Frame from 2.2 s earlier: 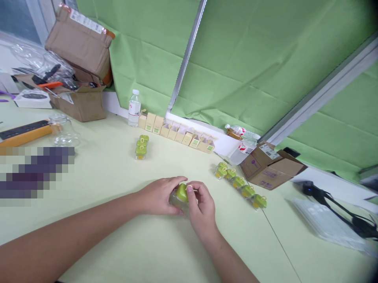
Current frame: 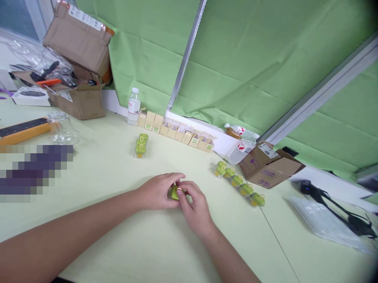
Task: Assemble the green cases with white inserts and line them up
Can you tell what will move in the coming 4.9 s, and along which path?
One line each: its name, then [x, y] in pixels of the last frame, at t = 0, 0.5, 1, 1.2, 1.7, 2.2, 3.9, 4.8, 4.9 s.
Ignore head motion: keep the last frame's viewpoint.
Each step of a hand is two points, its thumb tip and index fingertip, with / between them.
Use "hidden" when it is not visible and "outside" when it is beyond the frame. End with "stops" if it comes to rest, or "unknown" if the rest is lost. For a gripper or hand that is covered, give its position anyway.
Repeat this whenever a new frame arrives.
green case lid with white insert: [175, 193] [174, 193] [174, 193] [170, 177] [159, 158] [148, 160] [138, 156] stops
clear plastic case base: [170, 194] [169, 194] [167, 180] [166, 175] [164, 161] hidden [137, 163] stops
green case lid: [221, 168] [221, 168] [221, 168] [221, 168] [221, 168] [221, 168] [221, 167] [175, 186] [177, 186]
clear plastic case base: [219, 174] [219, 174] [219, 174] [219, 174] [219, 174] [219, 174] [218, 173] [172, 190] [172, 189]
left hand: [179, 201]/[186, 180] [179, 201]/[186, 181] [179, 205]/[184, 189] [176, 187]/[175, 173] [163, 155]/[163, 154] [152, 167]/[151, 159] [172, 193]/[173, 186] [179, 200]/[184, 180] [179, 200]/[183, 181]
right hand: [181, 192]/[176, 191] [180, 191]/[175, 192] [180, 190]/[179, 188] [189, 183]/[187, 183] [186, 185]/[184, 187] [186, 187]/[183, 188] [220, 174]/[220, 169] [183, 188]/[177, 185] [187, 184]/[181, 182]

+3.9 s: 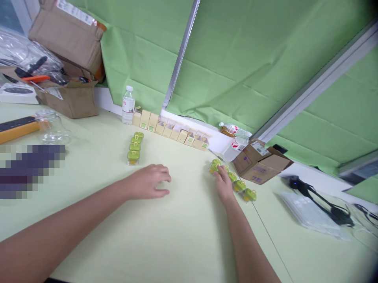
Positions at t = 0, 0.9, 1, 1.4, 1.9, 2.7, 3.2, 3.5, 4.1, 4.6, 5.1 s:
green case lid: [216, 165] [170, 184] [172, 183] [188, 173] [178, 179] [177, 181] [176, 182] [172, 173] [173, 173] [175, 178] [181, 185]
clear plastic case base: [213, 171] [167, 187] [168, 187] [165, 176] [165, 183] [165, 171] stops
white insert: hidden hidden hidden [186, 179] [178, 185] [180, 186] [181, 186] [183, 184] [189, 183] hidden hidden
left hand: [168, 191]/[169, 184] [174, 197]/[179, 177] [175, 198]/[179, 179] [169, 185]/[172, 167] [168, 188]/[186, 176] [172, 194]/[190, 180] [171, 192]/[186, 176] [170, 183]/[178, 167] [174, 182]/[179, 168] [175, 188]/[183, 171] [171, 184]/[179, 181]
right hand: [215, 171]/[215, 167] [178, 185]/[172, 183] [182, 182]/[177, 180] [191, 178]/[191, 170] [180, 184]/[179, 176] [176, 192]/[174, 185] [178, 191]/[176, 176] [180, 189]/[179, 178] [189, 188]/[188, 173] [181, 185]/[175, 182] [180, 186]/[178, 185]

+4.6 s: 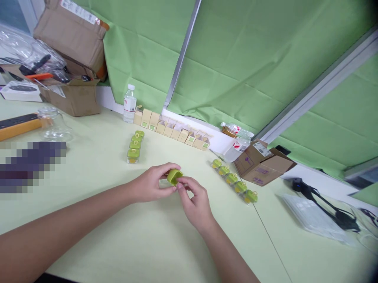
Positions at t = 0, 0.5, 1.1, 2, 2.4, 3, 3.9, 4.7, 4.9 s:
green case lid: [174, 177] [180, 184] [178, 185] [177, 188] [175, 187] [163, 178] stops
small yellow cord loop: hidden [173, 179] [171, 177] [178, 183] [181, 185] [182, 184] [177, 187] [177, 191] [177, 191]
left hand: [174, 187]/[182, 170] [170, 183]/[179, 180] [170, 183]/[173, 183] [173, 197]/[185, 185] [175, 195]/[183, 181] [162, 186]/[170, 176] [165, 189]/[171, 176] [158, 187]/[164, 173] [157, 187]/[163, 174]
right hand: [180, 184]/[174, 181] [179, 185]/[177, 184] [177, 188]/[175, 187] [180, 194]/[180, 193] [185, 187]/[185, 190] [180, 187]/[184, 190] [181, 194]/[176, 191] [200, 179]/[203, 171] [201, 179]/[202, 173]

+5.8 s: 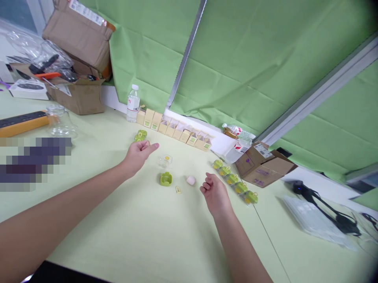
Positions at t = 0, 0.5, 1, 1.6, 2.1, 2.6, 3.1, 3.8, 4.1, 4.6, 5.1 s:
green case lid: [166, 179] [166, 179] [167, 181] [169, 180] [173, 188] [172, 189] [172, 188] [172, 187] [173, 188] [180, 187] [183, 185]
small yellow cord loop: [178, 189] [178, 189] [177, 187] [179, 184] [173, 187] [174, 187] [174, 187] hidden hidden hidden [167, 176]
left hand: [159, 145]/[142, 152] [162, 151]/[155, 158] [169, 174]/[152, 173] [169, 187]/[172, 178] [172, 189]/[182, 185] [172, 189]/[182, 187] [170, 188]/[181, 185] [169, 188]/[182, 185] [171, 189]/[183, 187] [172, 188]/[189, 181] [178, 177]/[180, 180]
right hand: [207, 175]/[211, 178] [193, 180]/[205, 188] [181, 191]/[178, 194] [182, 187]/[178, 181] [180, 188]/[172, 187] [179, 190]/[172, 190] [181, 187]/[174, 192] [181, 188]/[175, 193] [181, 187]/[175, 190] [180, 183]/[181, 182] [182, 181]/[182, 186]

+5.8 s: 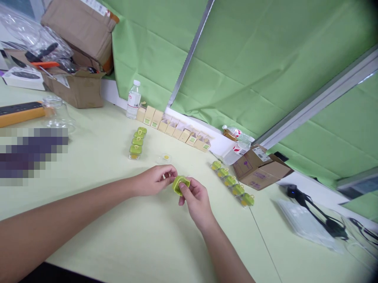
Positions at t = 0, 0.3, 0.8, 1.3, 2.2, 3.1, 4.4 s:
green case lid: [181, 186] [173, 191] [168, 180] [167, 176] [167, 181] [172, 175] [171, 179]
white insert: [190, 180] [190, 180] [190, 180] [185, 179] [173, 182] [184, 178] [178, 180]
left hand: [173, 180]/[176, 179] [175, 199]/[191, 181] [174, 187]/[175, 179] [173, 185]/[173, 173] [168, 182]/[176, 178] [173, 181]/[180, 171] [168, 181]/[181, 177]
right hand: [180, 182]/[178, 186] [174, 187]/[173, 192] [189, 182]/[191, 173] [183, 180]/[185, 176] [173, 186]/[176, 179] [184, 181]/[188, 177] [179, 185]/[180, 177]

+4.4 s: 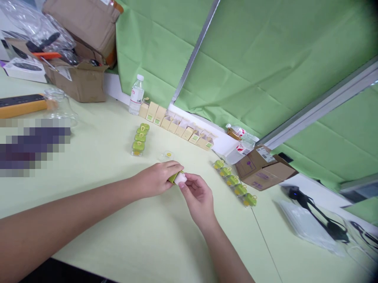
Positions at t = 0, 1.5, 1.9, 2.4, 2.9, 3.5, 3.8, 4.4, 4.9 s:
green case lid: [174, 177] [181, 174] [181, 175] [181, 174] [177, 170] [177, 177] stops
left hand: [170, 179]/[184, 175] [186, 173]/[191, 175] [185, 174]/[192, 173] [186, 174]/[191, 174] [181, 166]/[186, 169] [180, 170]/[185, 181] [180, 170]/[183, 180] [181, 169]/[183, 183] [182, 171]/[183, 183]
right hand: [182, 183]/[184, 176] [185, 183]/[189, 174] [184, 184]/[187, 173] [183, 184]/[192, 169] [190, 178]/[192, 170] [180, 186]/[185, 173] [180, 187]/[184, 174] [182, 186]/[182, 178] [180, 187]/[179, 178]

